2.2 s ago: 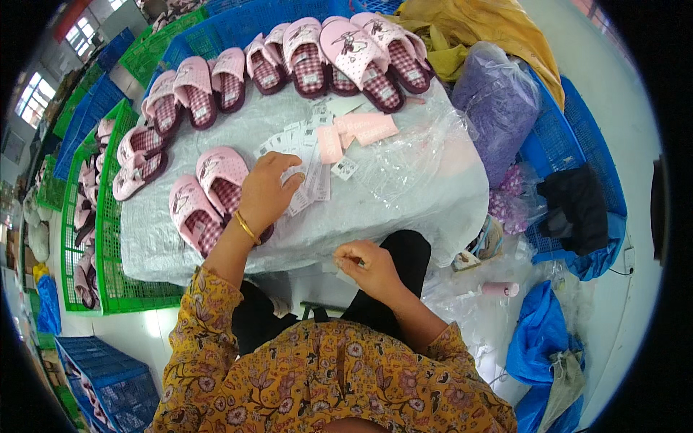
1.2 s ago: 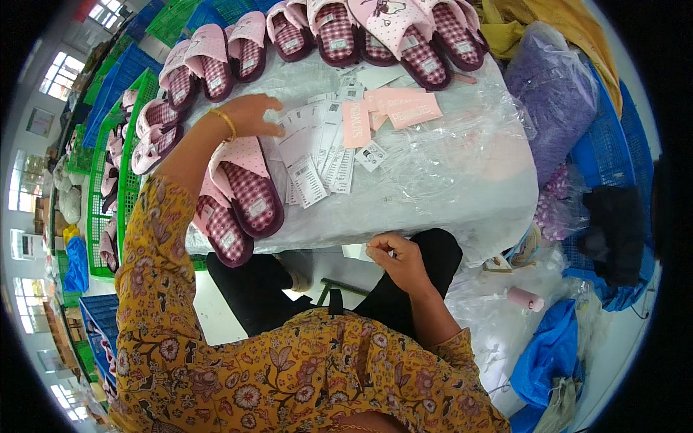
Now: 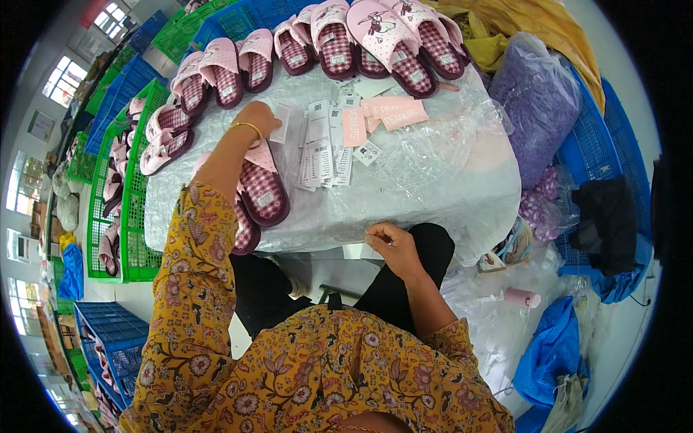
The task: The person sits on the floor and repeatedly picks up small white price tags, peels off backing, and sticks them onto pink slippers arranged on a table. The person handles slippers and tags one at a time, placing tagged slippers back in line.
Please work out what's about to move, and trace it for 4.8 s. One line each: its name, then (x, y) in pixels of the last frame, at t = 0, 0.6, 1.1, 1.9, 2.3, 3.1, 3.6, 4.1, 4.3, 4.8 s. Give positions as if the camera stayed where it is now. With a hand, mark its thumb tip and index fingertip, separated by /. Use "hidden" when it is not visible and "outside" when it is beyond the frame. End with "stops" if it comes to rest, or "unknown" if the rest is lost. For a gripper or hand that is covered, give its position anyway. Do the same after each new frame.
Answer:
pink hang tag with white back: (357, 251) (332, 262) (330, 258) (347, 264) (342, 276) (341, 255) (341, 257) (337, 255) (334, 250) (328, 254)
long white printed label: (278, 122) (330, 213) (332, 231) (336, 239) (346, 244) (365, 252) (365, 252) (364, 251) (365, 246) (355, 248)
small white QR code tag: hidden hidden hidden hidden hidden hidden hidden (333, 144) (333, 160) (343, 180)
left hand: (280, 125)/(270, 126) (319, 217)/(323, 207) (324, 231)/(328, 219) (323, 238)/(331, 228) (336, 239)/(336, 236) (364, 155)/(352, 151) (364, 148)/(358, 140) (326, 149)/(320, 152) (321, 158)/(320, 166) (331, 180)/(333, 190)
right hand: (367, 240)/(368, 234) (347, 227)/(354, 197) (345, 227)/(345, 207) (349, 236)/(351, 228) (348, 249)/(353, 239) (371, 239)/(370, 231) (373, 241)/(374, 234) (363, 219)/(366, 210) (356, 206)/(362, 188) (344, 203)/(346, 192)

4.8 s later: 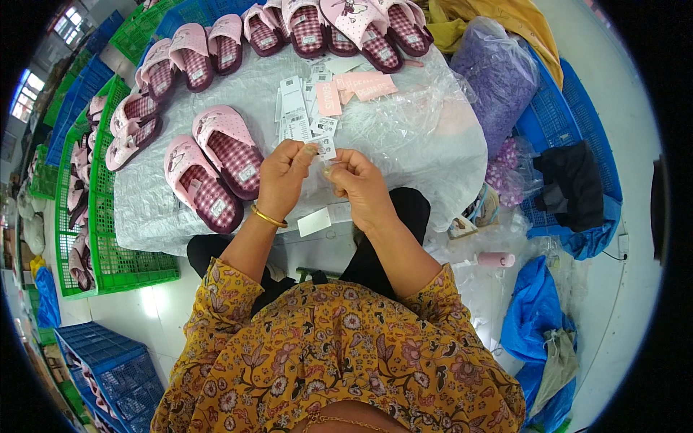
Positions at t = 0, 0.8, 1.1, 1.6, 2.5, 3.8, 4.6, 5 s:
pink hang tag with white back: (314, 222) (312, 239) (293, 258) (249, 234) (251, 236) (251, 235) (228, 236) (232, 236)
long white printed label: (340, 213) (331, 228) (315, 231) (284, 227) (280, 222) (284, 220) (256, 240) (253, 239)
small white QR code tag: (324, 147) (324, 215) hidden hidden hidden hidden hidden hidden
pink slipper with plaid insole: (201, 184) (201, 184) (201, 184) (201, 184) (215, 192) (214, 191) (201, 188) (209, 185)
left hand: (312, 148)/(313, 159) (315, 207)/(320, 206) (297, 219)/(297, 213) (223, 166)/(225, 153) (217, 162)/(227, 158) (220, 153)/(224, 148) (202, 178)/(203, 169) (212, 178)/(215, 165)
right hand: (327, 169)/(326, 160) (329, 216)/(330, 206) (321, 215)/(319, 205) (254, 178)/(254, 173) (239, 175)/(243, 157) (235, 161)/(239, 150) (223, 172)/(223, 161) (232, 173)/(224, 161)

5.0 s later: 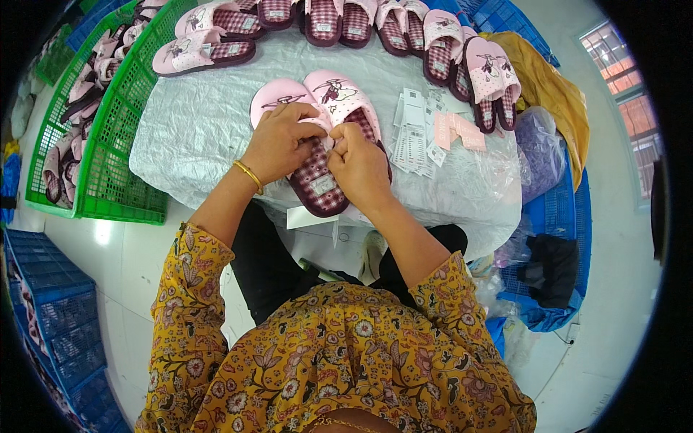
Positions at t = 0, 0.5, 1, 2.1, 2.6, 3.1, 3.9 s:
pink hang tag with white back: (306, 218) (305, 217) (305, 217) (309, 217) (349, 162) (361, 147) (357, 151)
long white printed label: (336, 231) (334, 231) (334, 231) (335, 233) (390, 183) (398, 181) (393, 180)
left hand: (306, 145)/(319, 134) (307, 146)/(319, 134) (308, 144)/(320, 134) (307, 126)/(310, 120) (309, 127)/(310, 126) (320, 129)/(321, 123) (321, 142)/(320, 140)
right hand: (336, 152)/(337, 136) (335, 152)/(333, 138) (335, 153)/(334, 139) (350, 222)/(355, 210) (387, 172)/(387, 157) (432, 144)/(435, 126) (396, 139)/(397, 126)

